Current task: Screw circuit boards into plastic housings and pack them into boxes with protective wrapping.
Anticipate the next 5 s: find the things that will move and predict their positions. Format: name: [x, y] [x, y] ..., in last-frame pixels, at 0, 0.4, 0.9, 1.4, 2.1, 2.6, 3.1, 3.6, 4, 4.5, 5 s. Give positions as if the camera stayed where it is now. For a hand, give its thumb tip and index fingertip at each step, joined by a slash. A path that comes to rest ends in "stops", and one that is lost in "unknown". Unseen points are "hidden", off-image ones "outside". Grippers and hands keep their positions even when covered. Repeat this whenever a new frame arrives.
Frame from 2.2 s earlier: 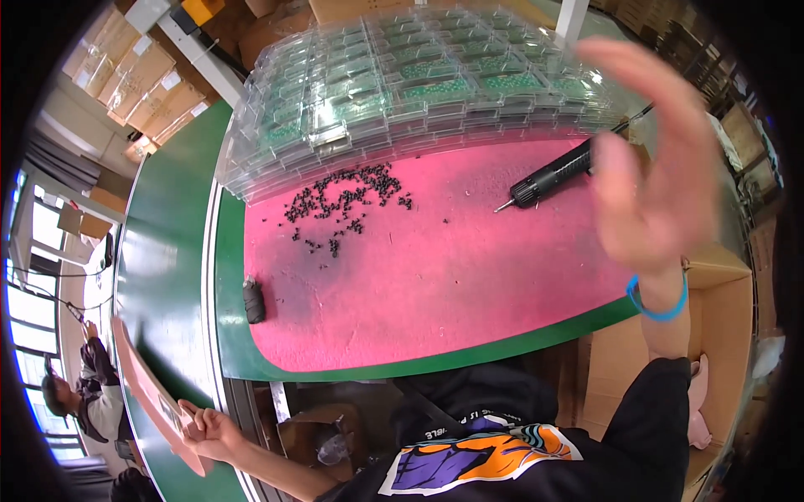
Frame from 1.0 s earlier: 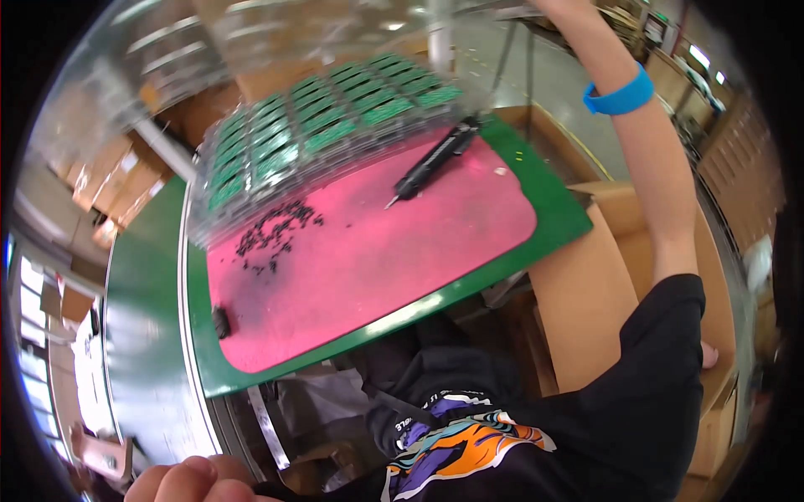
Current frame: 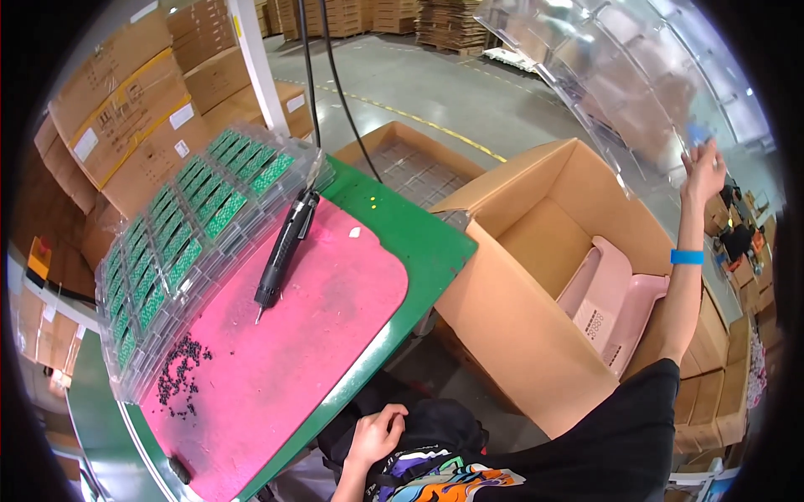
empty clear plastic tray: [622, 82] [464, 62] [415, 156] [407, 174] [407, 174] hidden hidden hidden hidden hidden hidden
pink plastic housing: [605, 311] [605, 311] [605, 311] [605, 311] [597, 297] [640, 290] [345, 334] [319, 350] stops
green circuit board: [226, 213] [226, 213] [226, 213] [226, 213] [226, 213] [226, 213] [226, 213] [226, 213] [236, 214] [242, 218] [207, 332]
left hand: [399, 416]/[402, 411] [400, 407]/[402, 402] [387, 404]/[389, 398] [384, 403]/[386, 395] [379, 425]/[384, 421] [389, 433]/[395, 425] [296, 444]/[237, 391] [251, 443]/[223, 420] [252, 446]/[230, 426] [254, 446]/[232, 430] [243, 406]/[190, 368]
right hand: [710, 140]/[705, 144] [523, 60]/[536, 60] [445, 126]/[443, 120] [433, 180]/[436, 168] [559, 303]/[590, 287] [664, 296]/[656, 277] [414, 312]/[407, 285] [231, 222]/[219, 211] [233, 205]/[233, 201] [256, 227]/[234, 209] [207, 373]/[161, 300]

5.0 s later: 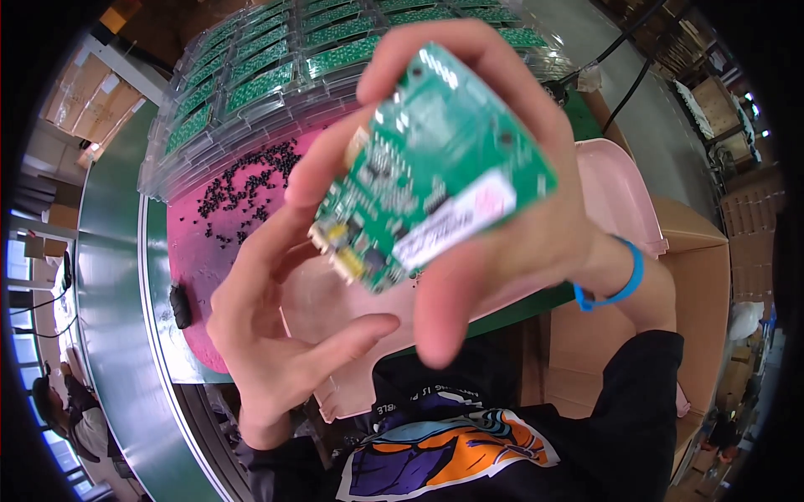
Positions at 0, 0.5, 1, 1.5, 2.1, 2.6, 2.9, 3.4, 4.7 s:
green circuit board: [433, 169] [461, 242] [446, 262] stops
black electric screwdriver: [501, 126] [501, 126] [501, 126] [501, 126] [501, 126] [466, 84] [504, 58] [617, 259] [580, 253]
few small black screws: hidden hidden hidden hidden hidden hidden [264, 156] [415, 247] [428, 251]
left hand: [374, 308]/[300, 200] [405, 302]/[394, 220] [405, 307]/[402, 249] [407, 300]/[400, 251] [283, 168]/[288, 150] [279, 169]/[281, 162] [264, 157]/[263, 155] [412, 257]/[409, 239] [420, 264]/[423, 247]
right hand: [483, 294]/[429, 40] [517, 293]/[495, 178] [494, 274]/[478, 223] [497, 276]/[480, 221] [561, 96]/[557, 83] [467, 47]/[474, 22] [529, 18]/[479, 12] unknown

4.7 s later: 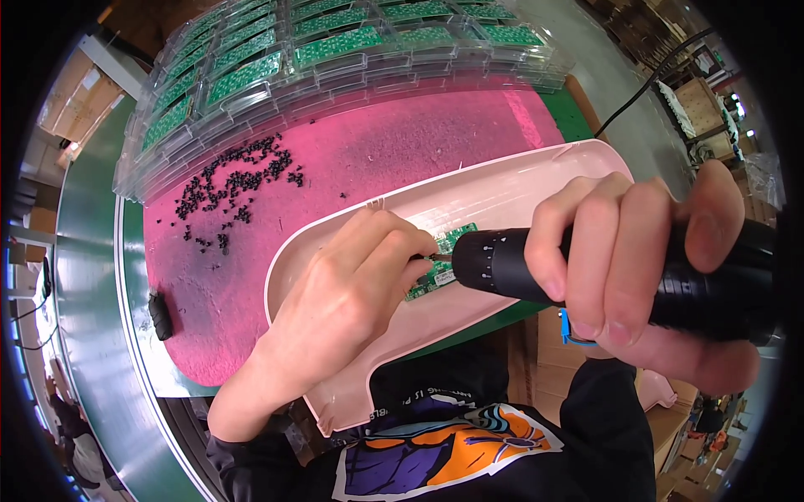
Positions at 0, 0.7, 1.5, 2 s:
black electric screwdriver: [616, 270] [606, 167] [597, 277] [568, 299]
few small black screws: [426, 256] [413, 261] [400, 267] [397, 268]
left hand: [417, 269]/[422, 252] [370, 292]/[402, 267] [383, 270]/[394, 248] [388, 270]/[391, 253]
right hand: [723, 346]/[641, 168] [650, 209]/[542, 132] [736, 377]/[713, 254] [697, 431]/[690, 278]

